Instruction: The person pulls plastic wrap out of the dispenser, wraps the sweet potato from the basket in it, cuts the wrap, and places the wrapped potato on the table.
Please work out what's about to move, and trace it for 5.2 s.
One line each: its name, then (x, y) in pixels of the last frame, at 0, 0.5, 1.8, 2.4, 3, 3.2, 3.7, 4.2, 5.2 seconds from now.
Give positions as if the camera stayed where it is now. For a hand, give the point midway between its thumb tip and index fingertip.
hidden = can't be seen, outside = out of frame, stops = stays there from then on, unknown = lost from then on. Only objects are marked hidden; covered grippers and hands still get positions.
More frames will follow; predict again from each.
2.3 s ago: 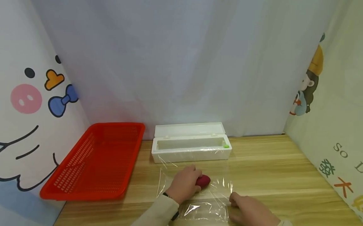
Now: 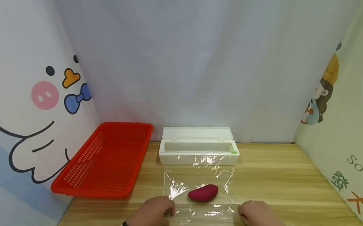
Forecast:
purple sweet potato: (203, 193) (202, 190) (200, 177) (198, 171) (197, 172) (197, 172) (198, 177) stops
clear plastic wrap sheet: (200, 190) (201, 180) (200, 173) (199, 169) (197, 167) (198, 167) (199, 168) stops
left hand: (169, 213) (169, 191) (164, 177) (163, 162) (164, 156) (165, 155) (171, 154) (166, 156) (178, 160)
right hand: (239, 212) (237, 198) (233, 186) (228, 165) (220, 158) stops

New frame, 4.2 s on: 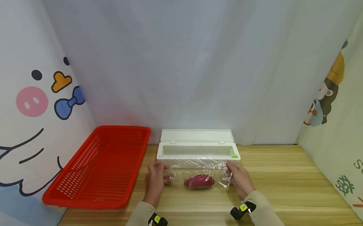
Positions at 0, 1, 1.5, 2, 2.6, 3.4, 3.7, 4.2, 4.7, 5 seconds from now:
clear plastic wrap sheet: (199, 174) (202, 173) (201, 175) (201, 175) (201, 176) (196, 180) (197, 180) (200, 184) stops
left hand: (165, 161) (177, 165) (175, 172) (170, 161) (173, 167) (173, 168) (174, 169) (176, 176) stops
right hand: (221, 159) (221, 160) (220, 161) (220, 162) (220, 162) (220, 166) (220, 168) (217, 182) (217, 184) (219, 176)

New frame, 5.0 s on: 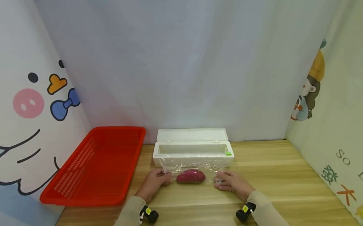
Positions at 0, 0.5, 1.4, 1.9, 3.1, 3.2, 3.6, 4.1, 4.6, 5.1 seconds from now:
purple sweet potato: (191, 176) (199, 164) stops
clear plastic wrap sheet: (193, 173) (178, 171) stops
right hand: (212, 171) (228, 158) (221, 151) (223, 152) (224, 152) (224, 152) (223, 152) (221, 152) (216, 153) (215, 155)

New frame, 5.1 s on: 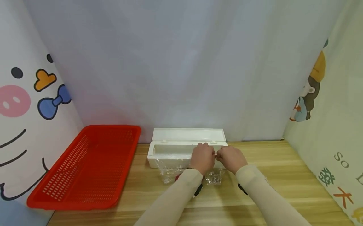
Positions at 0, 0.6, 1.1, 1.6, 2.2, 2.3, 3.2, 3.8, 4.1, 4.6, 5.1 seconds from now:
left hand: (211, 152) (209, 153) (206, 153) (198, 153) (194, 154) (194, 154) (186, 155) (177, 156) (173, 156) (169, 157) (165, 157)

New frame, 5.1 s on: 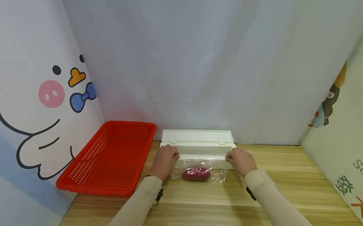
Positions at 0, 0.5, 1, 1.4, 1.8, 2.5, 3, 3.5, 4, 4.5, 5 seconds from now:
purple sweet potato: (196, 174) (196, 174) (196, 174) (196, 174) (196, 174) (196, 174) (205, 173) (204, 174) (203, 181) (197, 183) (206, 186)
clear plastic wrap sheet: (198, 172) (198, 172) (198, 172) (198, 172) (198, 172) (198, 172) (209, 172) (209, 175) (202, 177) (194, 177) (203, 186)
left hand: (177, 154) (172, 154) (167, 153) (165, 153) (163, 153) (172, 153) (198, 167) (198, 165) (199, 174) (184, 169) (201, 173)
right hand: (221, 157) (221, 157) (221, 157) (222, 157) (222, 157) (222, 157) (221, 157) (217, 164) (200, 177) (196, 180) (196, 184)

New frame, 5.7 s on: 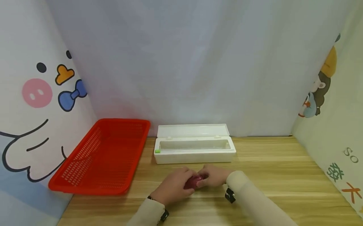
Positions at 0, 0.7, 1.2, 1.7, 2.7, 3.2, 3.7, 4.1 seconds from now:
left hand: (193, 177) (191, 169) (193, 177) (191, 172) (190, 181) (193, 174) stops
right hand: (193, 179) (193, 174) (194, 176) (194, 172) (191, 178) (196, 180) (194, 178) (195, 175)

